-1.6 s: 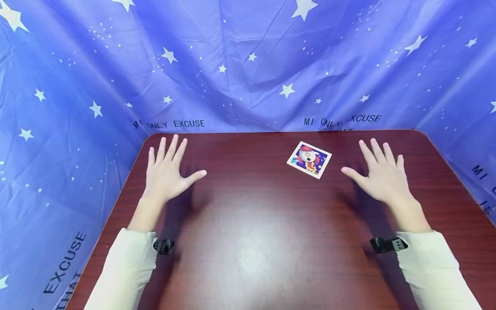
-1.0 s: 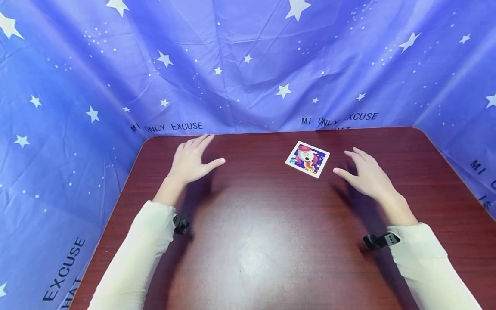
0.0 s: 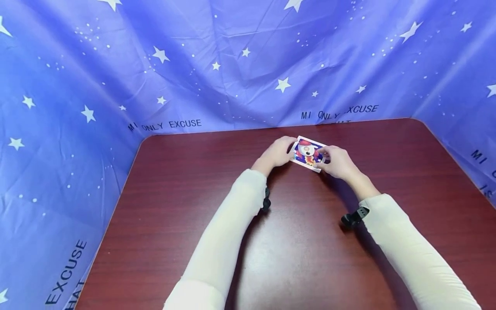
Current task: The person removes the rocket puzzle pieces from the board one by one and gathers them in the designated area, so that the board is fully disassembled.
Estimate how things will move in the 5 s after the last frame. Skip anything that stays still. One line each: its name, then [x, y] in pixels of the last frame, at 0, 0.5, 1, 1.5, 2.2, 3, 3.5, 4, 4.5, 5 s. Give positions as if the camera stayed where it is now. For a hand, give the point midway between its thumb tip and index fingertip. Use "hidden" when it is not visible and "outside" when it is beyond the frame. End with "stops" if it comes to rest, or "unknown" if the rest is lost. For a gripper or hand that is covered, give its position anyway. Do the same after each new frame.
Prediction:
square wooden puzzle board: [308, 154] [308, 154] [307, 156] [299, 162] [277, 181] [270, 196] stops
purple corner puzzle piece: hidden hidden hidden hidden [285, 171] [279, 185] stops
white, purple and red puzzle piece: [312, 147] [311, 147] [308, 148] [300, 154] [276, 171] [269, 186] stops
red and purple corner puzzle piece: [304, 144] [302, 144] [299, 146] [292, 152] [266, 171] [259, 186] stops
left hand: [299, 147] [301, 153] [301, 160] [292, 165] [269, 190] [265, 208] [264, 207] [263, 207] [263, 203] [263, 186]
right hand: [321, 159] [318, 161] [318, 162] [312, 167] [290, 185] [284, 202] [284, 204] [283, 204] [280, 208] [273, 215]

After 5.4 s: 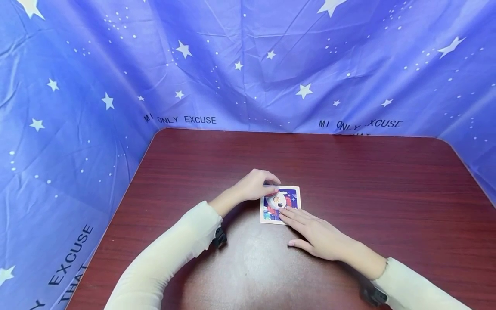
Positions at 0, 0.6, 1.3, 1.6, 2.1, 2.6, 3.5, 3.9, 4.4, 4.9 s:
purple corner puzzle piece: [291, 195] [291, 195] [291, 195] [291, 195] [291, 195] [292, 194] [292, 194] [293, 193] [281, 186] [261, 182]
left hand: [283, 188] [292, 190] [292, 191] [292, 190] [295, 188] [295, 189] [297, 192] [296, 190] [283, 181] [263, 178]

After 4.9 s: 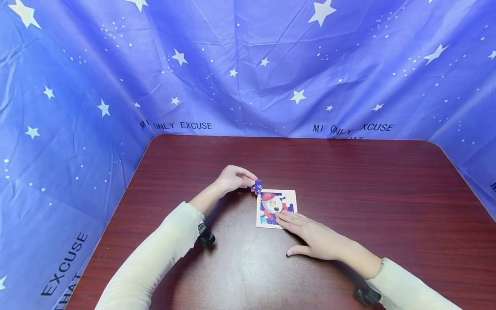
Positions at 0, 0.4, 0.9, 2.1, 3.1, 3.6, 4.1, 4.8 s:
purple corner puzzle piece: [257, 186] [240, 184] [226, 185] [232, 187] [242, 195] [243, 191] stops
left hand: [259, 182] [242, 180] [229, 181] [235, 183] [248, 186] [247, 190] [247, 187] [266, 187]

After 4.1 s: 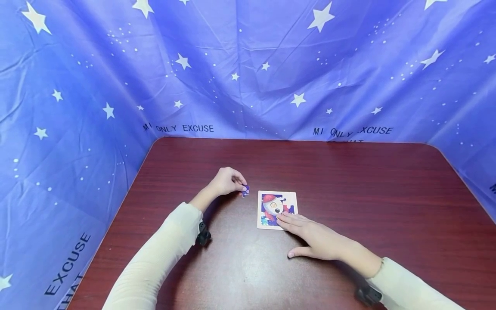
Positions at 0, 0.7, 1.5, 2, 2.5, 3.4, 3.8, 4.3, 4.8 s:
white, purple and red puzzle piece: [277, 199] [277, 199] [277, 199] [279, 198] [279, 197] [277, 196] [278, 195] [274, 194] [260, 191]
left hand: [248, 189] [267, 188] [278, 200] [281, 199] [280, 200] [279, 199] [278, 199] [274, 193] [260, 189]

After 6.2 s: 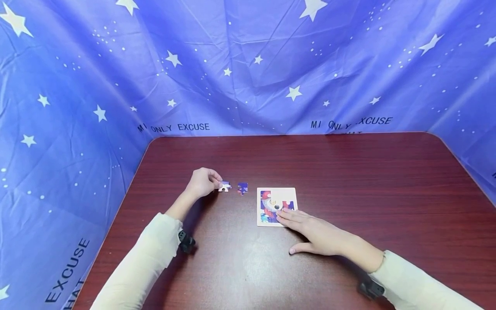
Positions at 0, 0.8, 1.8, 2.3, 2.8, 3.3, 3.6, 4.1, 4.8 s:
red and purple corner puzzle piece: [266, 195] [266, 195] [266, 195] [266, 195] [265, 195] [266, 193] [269, 195] [262, 190] [240, 187]
left hand: [223, 185] [225, 185] [269, 192] [268, 193] [269, 199] [269, 196] [269, 193] [262, 188] [239, 185]

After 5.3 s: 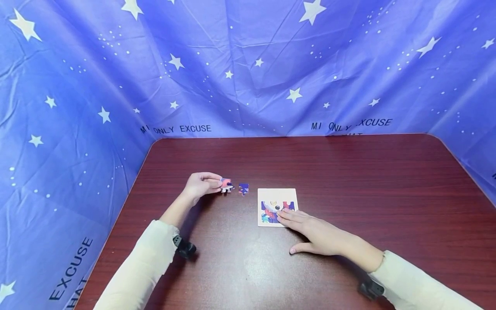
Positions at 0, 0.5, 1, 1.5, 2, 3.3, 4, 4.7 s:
red and purple corner puzzle piece: [225, 183] [210, 185] stops
left hand: [225, 182] [210, 185] [206, 185] [208, 185] [218, 177] [287, 198] [287, 202] [286, 204]

